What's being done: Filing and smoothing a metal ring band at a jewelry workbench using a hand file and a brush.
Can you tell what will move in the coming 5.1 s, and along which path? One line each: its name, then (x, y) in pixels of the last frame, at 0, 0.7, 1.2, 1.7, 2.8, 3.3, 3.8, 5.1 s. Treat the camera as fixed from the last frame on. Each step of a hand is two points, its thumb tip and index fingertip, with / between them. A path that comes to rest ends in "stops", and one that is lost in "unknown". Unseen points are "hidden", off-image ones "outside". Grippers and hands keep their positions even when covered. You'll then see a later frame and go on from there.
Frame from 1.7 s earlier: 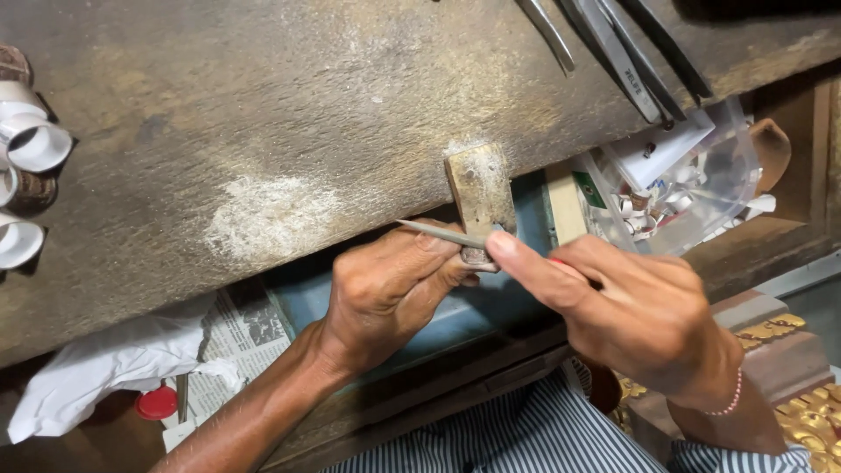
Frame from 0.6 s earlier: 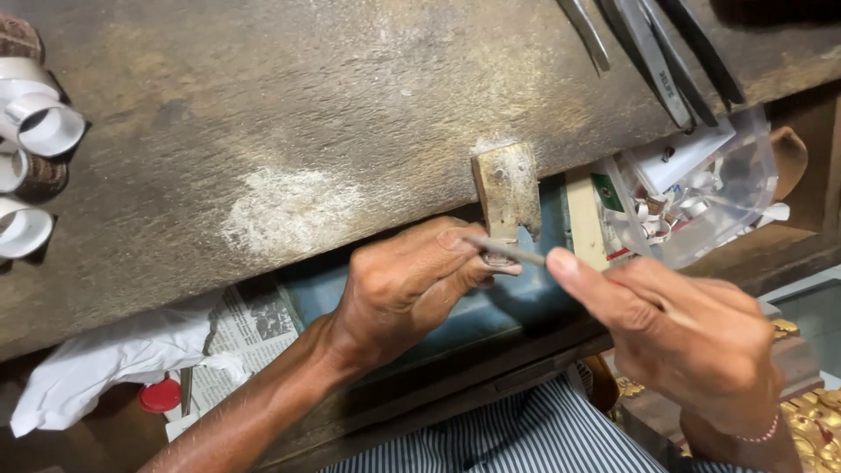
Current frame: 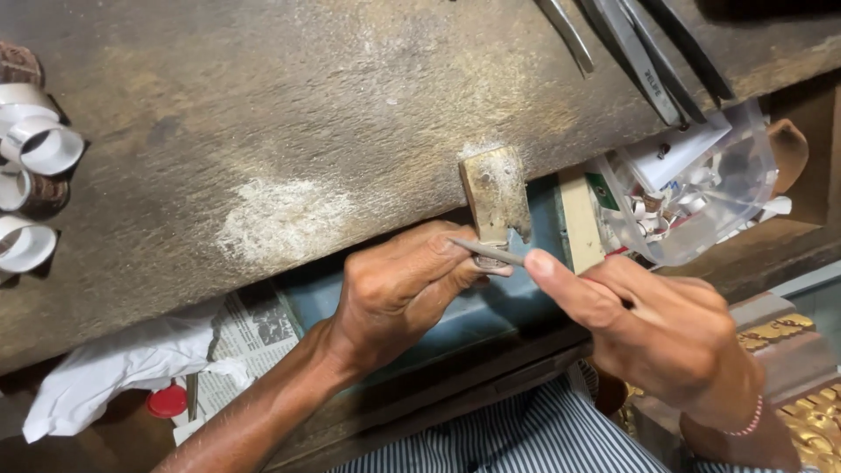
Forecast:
patterned silver ring band: (491, 258) (499, 255) (508, 277) (519, 284) (518, 288) (518, 290) (517, 292) (506, 293)
red-handled metal hand file: (520, 260) (540, 219) (540, 268) (542, 280) (564, 270) (554, 271) (555, 277) (547, 292)
left hand: (486, 266)/(499, 258) (500, 273)/(513, 262) (515, 302)/(523, 303) (509, 308)/(518, 268) (512, 320)/(516, 266) (512, 320)/(525, 265) (501, 309)/(520, 267) (496, 294)/(527, 263)
right hand: (605, 286)/(540, 262) (580, 258)/(581, 218) (537, 288)/(536, 266) (534, 295)/(530, 284) (551, 288)/(546, 276) (545, 286)/(542, 272) (540, 294)/(541, 276) (517, 303)/(541, 286)

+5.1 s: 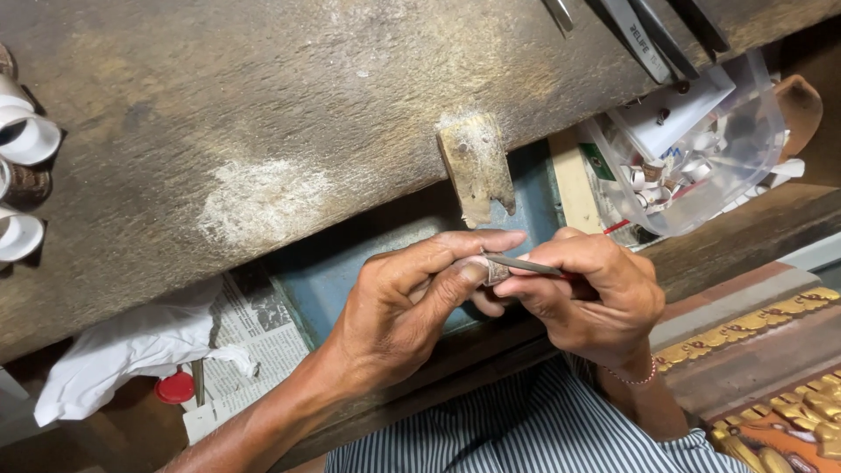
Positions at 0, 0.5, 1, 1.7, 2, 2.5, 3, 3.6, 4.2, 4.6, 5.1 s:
patterned silver ring band: (494, 271) (490, 268) (490, 266) (489, 261) (484, 256) (485, 260) (482, 263) (467, 239) stops
red-handled metal hand file: (536, 268) (532, 267) (531, 263) (523, 254) (521, 252) (521, 257) (518, 259) (504, 235) (490, 236) (490, 234) (511, 230)
left hand: (482, 271)/(514, 239) (477, 269)/(510, 237) (480, 269)/(505, 234) (485, 278)/(487, 243) (478, 277)/(484, 237) (480, 282)/(482, 244) (478, 281)/(475, 261) (461, 251)/(463, 231) (462, 248)/(469, 230) (469, 261)/(479, 245) (458, 257)/(454, 227)
right hand: (506, 281)/(531, 262) (503, 280)/(525, 258) (504, 276)/(527, 254) (510, 280)/(527, 246) (508, 268)/(521, 242) (508, 273)/(519, 249) (508, 276)/(522, 250) (527, 262)/(525, 231) (556, 258)/(512, 241) (550, 260)/(508, 237) (577, 249)/(534, 235)

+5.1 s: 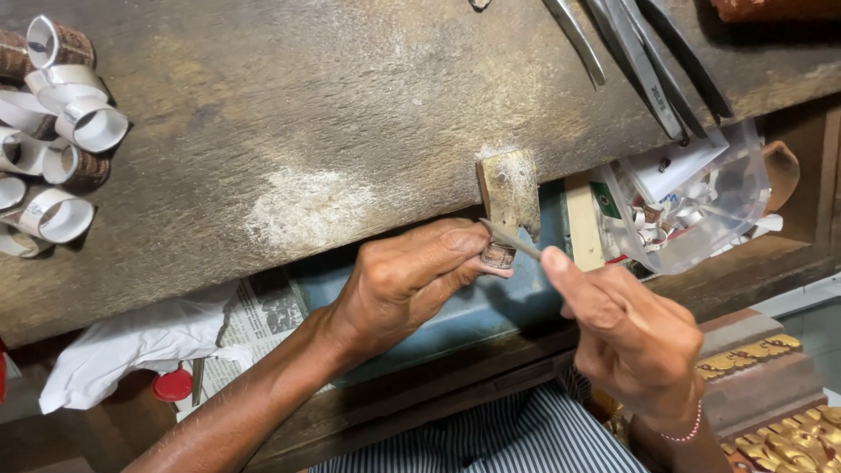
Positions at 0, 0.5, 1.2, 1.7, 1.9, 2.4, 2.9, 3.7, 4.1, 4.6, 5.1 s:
red-handled metal hand file: (535, 254) (530, 271) (532, 269) (536, 274) (503, 250) (504, 250) (511, 254) (535, 265) (521, 252) (512, 246) (516, 245)
right hand: (593, 276)/(560, 260) (612, 295)/(551, 271) (603, 291)/(551, 274) (612, 294)/(556, 281) (581, 274)/(521, 250) (584, 276)/(523, 251) (572, 279)/(529, 262) (598, 289)/(562, 279) (560, 278)/(550, 264) (549, 273)/(533, 252) (555, 273)/(542, 253)

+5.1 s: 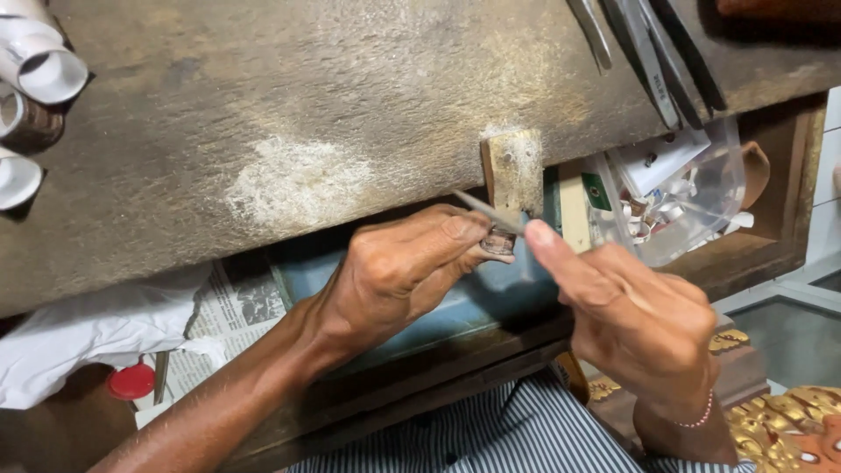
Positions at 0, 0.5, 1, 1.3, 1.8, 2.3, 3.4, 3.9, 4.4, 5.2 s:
red-handled metal hand file: (520, 230) (506, 224) (513, 224) (520, 246) (526, 248) (522, 244) (509, 238) (509, 236) (512, 235) (538, 261)
right hand: (557, 260)/(550, 237) (592, 252)/(525, 228) (601, 251)/(536, 229) (604, 269)/(540, 250) (604, 278)/(545, 254) (587, 267)/(540, 246) (587, 258)/(526, 236) (592, 268)/(529, 237) (600, 261)/(536, 234) (609, 288)/(560, 260)

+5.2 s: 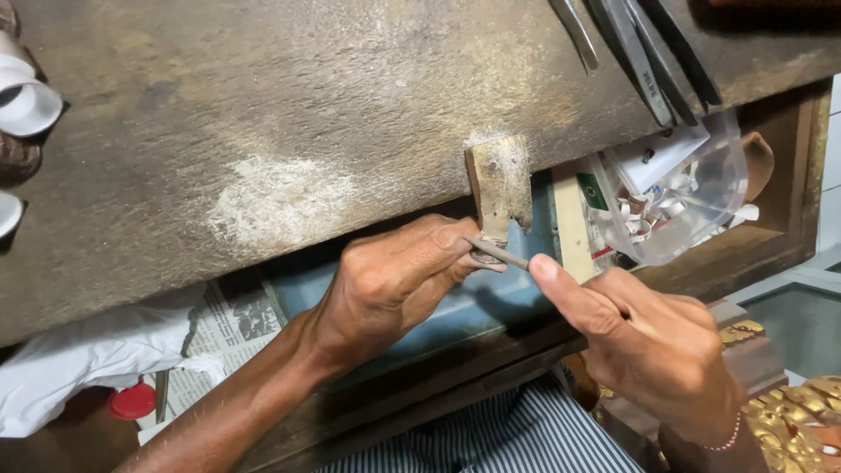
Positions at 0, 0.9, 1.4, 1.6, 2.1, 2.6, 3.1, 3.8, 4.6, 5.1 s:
red-handled metal hand file: (524, 264) (529, 268) (526, 267) (487, 236) (501, 243) (509, 250) (517, 262) (491, 246) (528, 264) (521, 257)
left hand: (479, 262)/(494, 248) (481, 264)/(484, 245) (486, 264)/(487, 244) (479, 264)/(486, 242) (480, 262)/(490, 236) (481, 264)/(490, 249) (477, 264)/(477, 244) (477, 261)/(474, 245) (480, 262)/(480, 244) (485, 264)/(487, 249)
right hand: (598, 290)/(546, 263) (609, 286)/(548, 271) (609, 285)/(546, 267) (583, 267)/(509, 236) (556, 272)/(520, 244) (557, 274)/(531, 253) (587, 279)/(540, 265) (566, 259)/(510, 246) (597, 282)/(547, 264) (607, 277)/(542, 258)

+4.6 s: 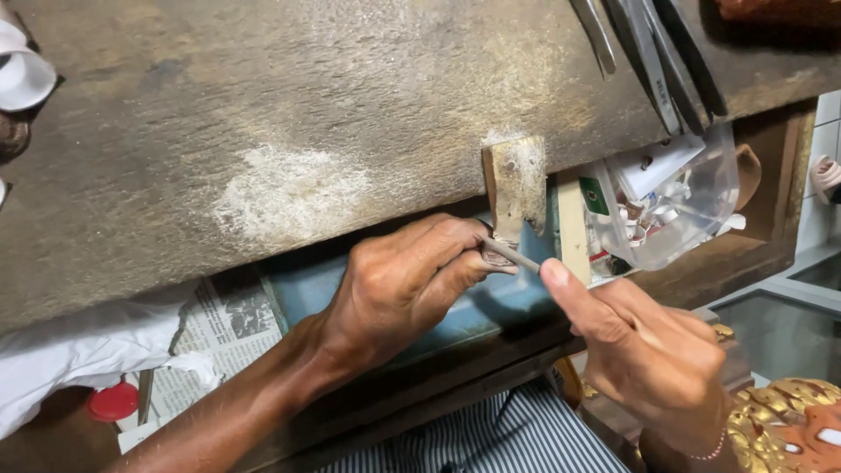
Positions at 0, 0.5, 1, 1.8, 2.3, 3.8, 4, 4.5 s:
patterned silver ring band: (498, 255) (501, 255) (504, 257) (513, 284) (525, 283) stops
red-handled metal hand file: (536, 267) (529, 260) (528, 259) (541, 266) (558, 271) (538, 284) stops
left hand: (491, 263)/(490, 246) (496, 265)/(497, 251) (495, 264)/(498, 243) (522, 306)/(535, 287) (522, 309)/(530, 260) (527, 307)/(528, 270) (526, 307)/(512, 270) (523, 305)/(512, 265)
right hand: (603, 286)/(557, 267) (613, 282)/(552, 261) (609, 281)/(549, 256) (534, 288)/(534, 280) (548, 288)/(544, 291) (542, 299)/(531, 291) stops

